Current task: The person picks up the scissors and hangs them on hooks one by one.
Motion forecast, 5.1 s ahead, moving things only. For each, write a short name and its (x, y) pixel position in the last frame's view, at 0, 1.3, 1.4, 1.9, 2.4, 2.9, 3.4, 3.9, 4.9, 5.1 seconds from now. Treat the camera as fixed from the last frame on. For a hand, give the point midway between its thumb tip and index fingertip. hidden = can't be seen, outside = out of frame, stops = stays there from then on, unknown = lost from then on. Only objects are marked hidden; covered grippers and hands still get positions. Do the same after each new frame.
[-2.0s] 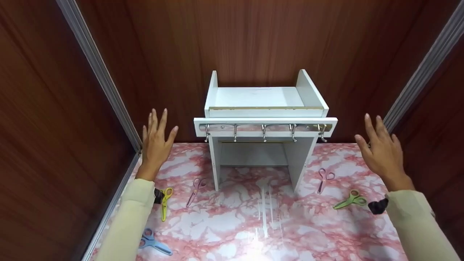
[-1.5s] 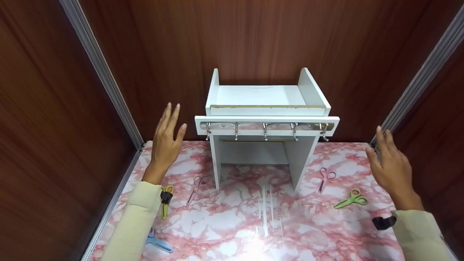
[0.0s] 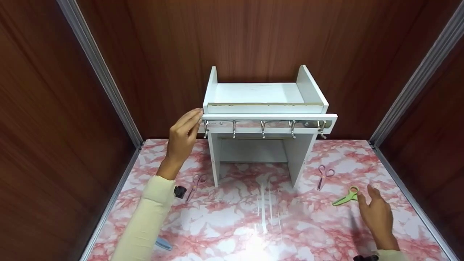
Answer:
green scissors: (347, 198) (349, 196) (348, 196) (347, 194) (347, 194) (346, 194) (347, 194) (344, 194) (349, 182) (347, 180)
right hand: (367, 185) (348, 203) (347, 203) (352, 205) (354, 206) (356, 204) (357, 206) (358, 208) (361, 197) (360, 196)

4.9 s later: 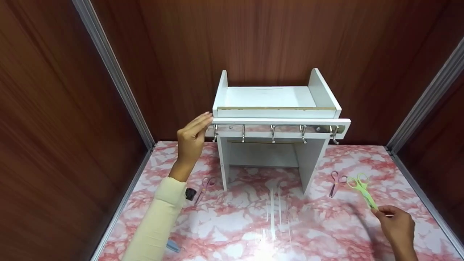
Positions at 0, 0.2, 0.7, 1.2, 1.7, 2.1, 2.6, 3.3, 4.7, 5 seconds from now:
green scissors: (363, 191) (362, 188) (357, 184) (354, 178) (350, 174) (347, 168) (343, 164) (336, 160) (332, 155) (331, 154)
right hand: (377, 207) (376, 205) (372, 199) (371, 195) (368, 190) (366, 184) (362, 180) (354, 175) (342, 171) (342, 170)

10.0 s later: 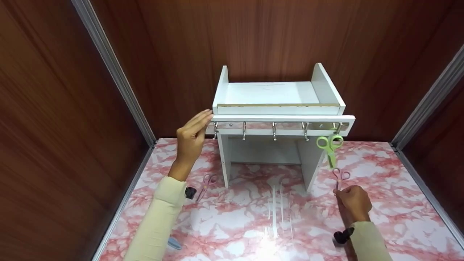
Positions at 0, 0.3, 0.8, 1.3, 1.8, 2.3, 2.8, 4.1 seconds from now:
pink scissors: (339, 181) (339, 180) (337, 179) (332, 180) (333, 180) (333, 180) (337, 179) (347, 174)
right hand: (340, 192) (342, 193) (343, 193) (346, 191) (345, 190) (346, 190) (349, 190) (360, 185)

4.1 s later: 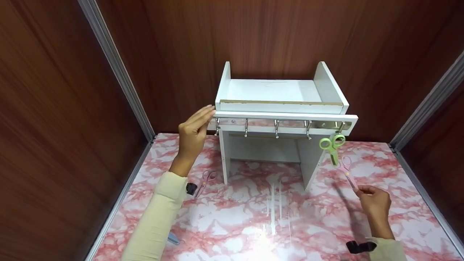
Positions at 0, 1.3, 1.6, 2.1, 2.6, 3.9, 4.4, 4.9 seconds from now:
pink scissors: (347, 173) (351, 172) (352, 173) (354, 175) (357, 175) (354, 171) (350, 167) (346, 163)
right hand: (359, 185) (364, 186) (366, 187) (368, 190) (371, 190) (370, 188) (367, 183) (364, 179)

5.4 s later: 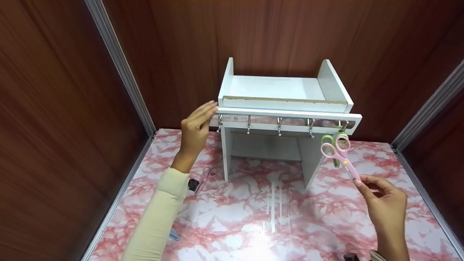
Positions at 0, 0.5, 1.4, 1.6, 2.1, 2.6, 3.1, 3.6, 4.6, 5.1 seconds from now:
pink scissors: (343, 160) (335, 158) (323, 155) (321, 155) (318, 155) (316, 154) (314, 153) (313, 153) (310, 150) (310, 150)
right hand: (361, 175) (353, 173) (342, 171) (341, 170) (337, 168) (335, 168) (331, 168) (329, 167) (324, 165) (325, 164)

